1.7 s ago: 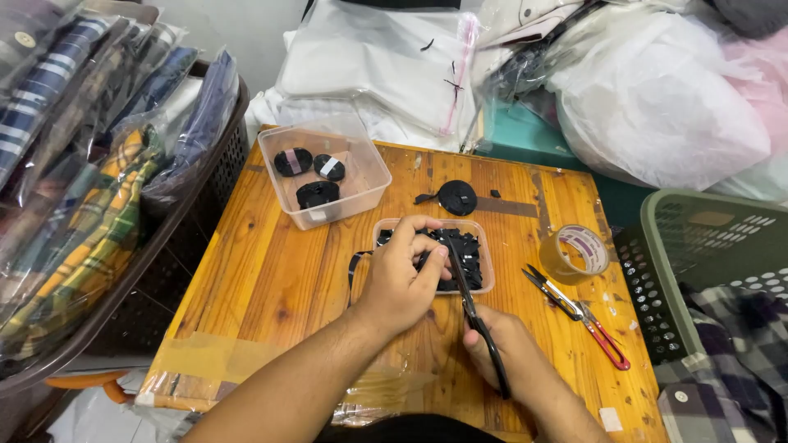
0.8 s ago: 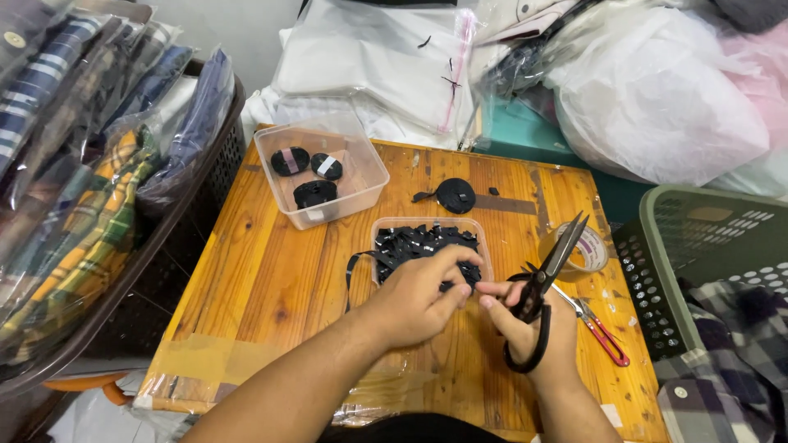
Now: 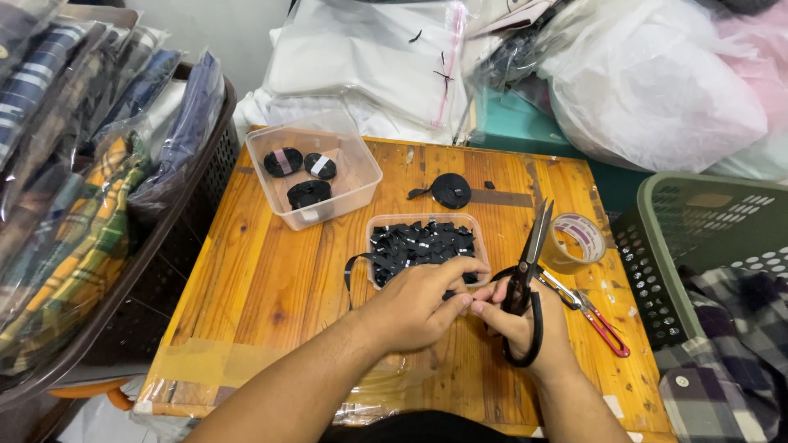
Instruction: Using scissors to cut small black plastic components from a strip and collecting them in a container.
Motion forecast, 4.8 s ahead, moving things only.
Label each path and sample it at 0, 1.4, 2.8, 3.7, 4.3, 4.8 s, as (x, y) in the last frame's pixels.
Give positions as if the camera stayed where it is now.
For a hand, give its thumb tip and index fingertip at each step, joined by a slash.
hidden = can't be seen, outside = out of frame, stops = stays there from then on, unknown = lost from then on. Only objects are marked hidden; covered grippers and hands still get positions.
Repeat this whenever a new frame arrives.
large black scissors: (523, 285) (489, 317) (472, 315) (483, 317) (478, 310) (473, 310)
long black ribbon strip: (367, 258) (340, 372) (333, 396) (333, 399) (346, 367) (344, 372)
left hand: (467, 299)/(488, 271) (431, 237)/(437, 250) (440, 248)/(443, 261) (421, 243)/(418, 257) (429, 234)/(441, 226) (423, 230)/(430, 250)
right hand: (476, 305)/(493, 305) (494, 347)/(473, 330) (464, 338)/(474, 341) (480, 338)/(475, 336) (473, 328)/(477, 339) (467, 338)/(475, 341)

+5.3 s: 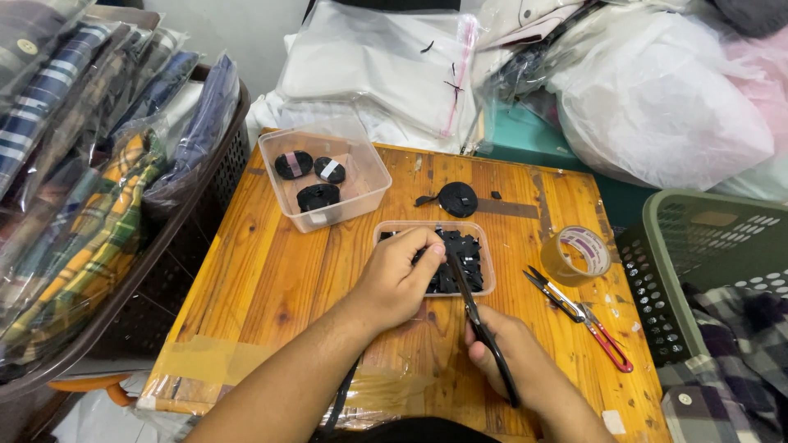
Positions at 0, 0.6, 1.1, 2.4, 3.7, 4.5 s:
large black scissors: (475, 320) (475, 321) (473, 321) (494, 317) (473, 323) (472, 322)
long black ribbon strip: (347, 381) (343, 387) (343, 388) (346, 382) (415, 260) (416, 261)
left hand: (438, 245)/(443, 261) (441, 248)/(444, 265) (439, 247)/(444, 264) (438, 248)/(449, 240) stops
right hand: (473, 347)/(473, 347) (469, 345)/(477, 351) (463, 341)/(478, 352) (493, 339)/(483, 336) (470, 345)/(477, 353) (461, 343)/(478, 355)

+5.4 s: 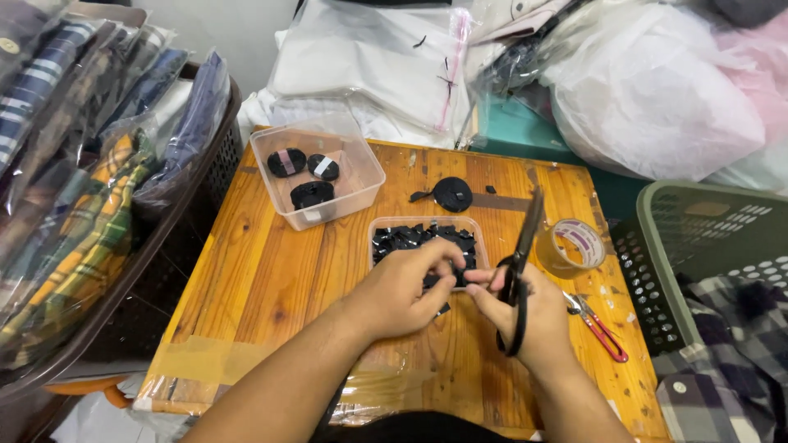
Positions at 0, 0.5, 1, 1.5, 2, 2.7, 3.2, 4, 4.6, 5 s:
large black scissors: (517, 277) (524, 280) (525, 280) (507, 289) (533, 286) (541, 283) (536, 285) (483, 325) (472, 317) (470, 313)
long black ribbon strip: (443, 278) (348, 417) (339, 389) (454, 295) (444, 289) (363, 358) (364, 362) (359, 357) (364, 364) (363, 370)
left hand: (449, 279)/(461, 270) (421, 316)/(423, 328) (438, 265)/(448, 246) (442, 285)/(478, 245) (461, 292)/(484, 263) (444, 273)/(444, 283) (453, 285)/(459, 293) (442, 246)/(446, 253) (445, 246)/(449, 253) (449, 250)/(451, 260)
right hand: (470, 287)/(494, 293) (478, 291)/(498, 297) (481, 288)/(500, 297) (454, 310)/(482, 308) (484, 292)/(503, 296) (490, 286)/(511, 290) (482, 290)/(502, 293) (490, 344)/(469, 341) (466, 336)/(463, 338) (464, 329)/(463, 339)

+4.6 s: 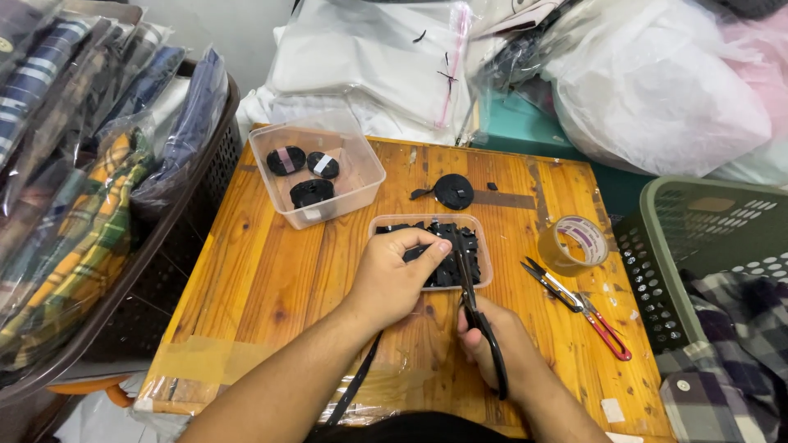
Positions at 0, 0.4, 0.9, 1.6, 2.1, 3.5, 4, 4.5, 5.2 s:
large black scissors: (474, 315) (472, 311) (469, 311) (470, 311) (484, 306) (469, 314) (468, 313) (465, 312) (530, 276)
long black ribbon strip: (364, 363) (364, 369) (364, 370) (365, 370) (364, 367) (357, 380) stops
left hand: (446, 244)/(450, 250) (450, 247)/(452, 257) (447, 246)/(452, 256) (446, 245)/(449, 255) (420, 254)/(420, 269) (446, 253)/(447, 266) (445, 253)/(448, 265) (442, 252)/(443, 265) (448, 259)/(449, 275)
right hand: (468, 334)/(465, 336) (465, 327)/(464, 337) (462, 327)/(466, 338) (455, 327)/(469, 340) (485, 325)/(474, 333) (470, 338)/(463, 339) (470, 334)/(463, 340) (465, 330)/(465, 343) (476, 285)/(501, 292)

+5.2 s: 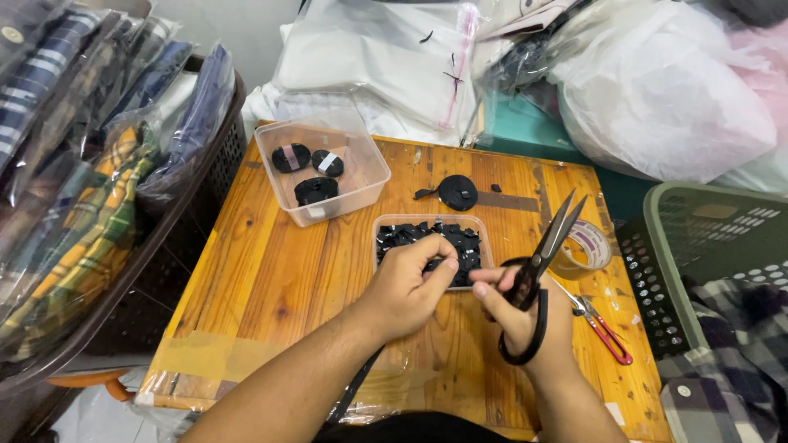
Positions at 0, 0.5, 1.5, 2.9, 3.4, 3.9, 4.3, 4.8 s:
large black scissors: (533, 278) (523, 266) (536, 270) (475, 311) (474, 309) (472, 307) (470, 306) (517, 288)
long black ribbon strip: (361, 375) (367, 368) (369, 351) (382, 355) (382, 356) (383, 357) (383, 355) (377, 360)
left hand: (453, 259)/(453, 275) (464, 273)/(457, 287) (451, 269)/(455, 275) (456, 249)/(459, 262) (456, 250)/(458, 263) (453, 249)/(456, 262) (452, 247)/(455, 260) (465, 257)/(454, 280)
right hand: (479, 286)/(504, 294) (472, 281)/(491, 282) (486, 281)/(504, 278) (472, 327)/(467, 333) (468, 324)/(470, 339) (466, 324)/(469, 340) (459, 325)/(474, 341) (481, 294)/(488, 317)

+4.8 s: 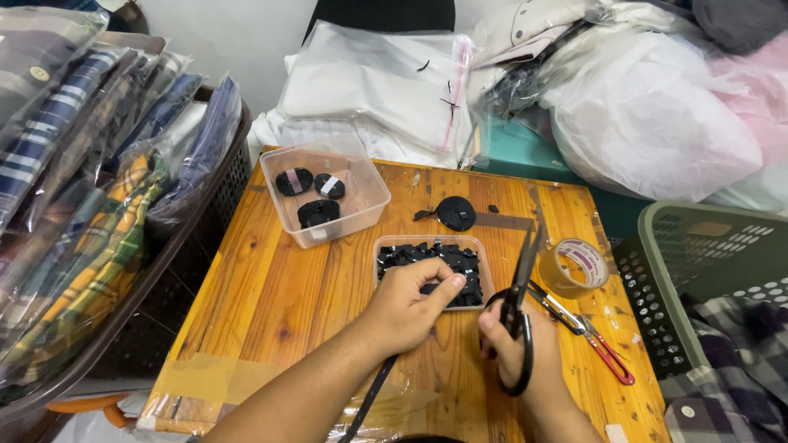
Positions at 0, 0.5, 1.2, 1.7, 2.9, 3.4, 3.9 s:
large black scissors: (515, 308) (504, 326) (469, 339) (467, 335) (495, 321) (516, 284) (556, 282)
long black ribbon strip: (378, 381) (385, 378) (383, 378) (383, 378) (381, 379) (380, 388) (359, 373)
left hand: (463, 278)/(453, 300) (430, 276)/(434, 291) (444, 275)/(444, 294) (443, 277)/(442, 296) (435, 274)/(437, 296) (446, 293)/(444, 309) (444, 290)/(441, 299)
right hand: (479, 314)/(487, 337) (517, 345)/(480, 341) (467, 362)/(460, 360) (459, 359)/(462, 361) (454, 335)/(476, 345) (463, 297)/(489, 303) (506, 288)/(527, 292)

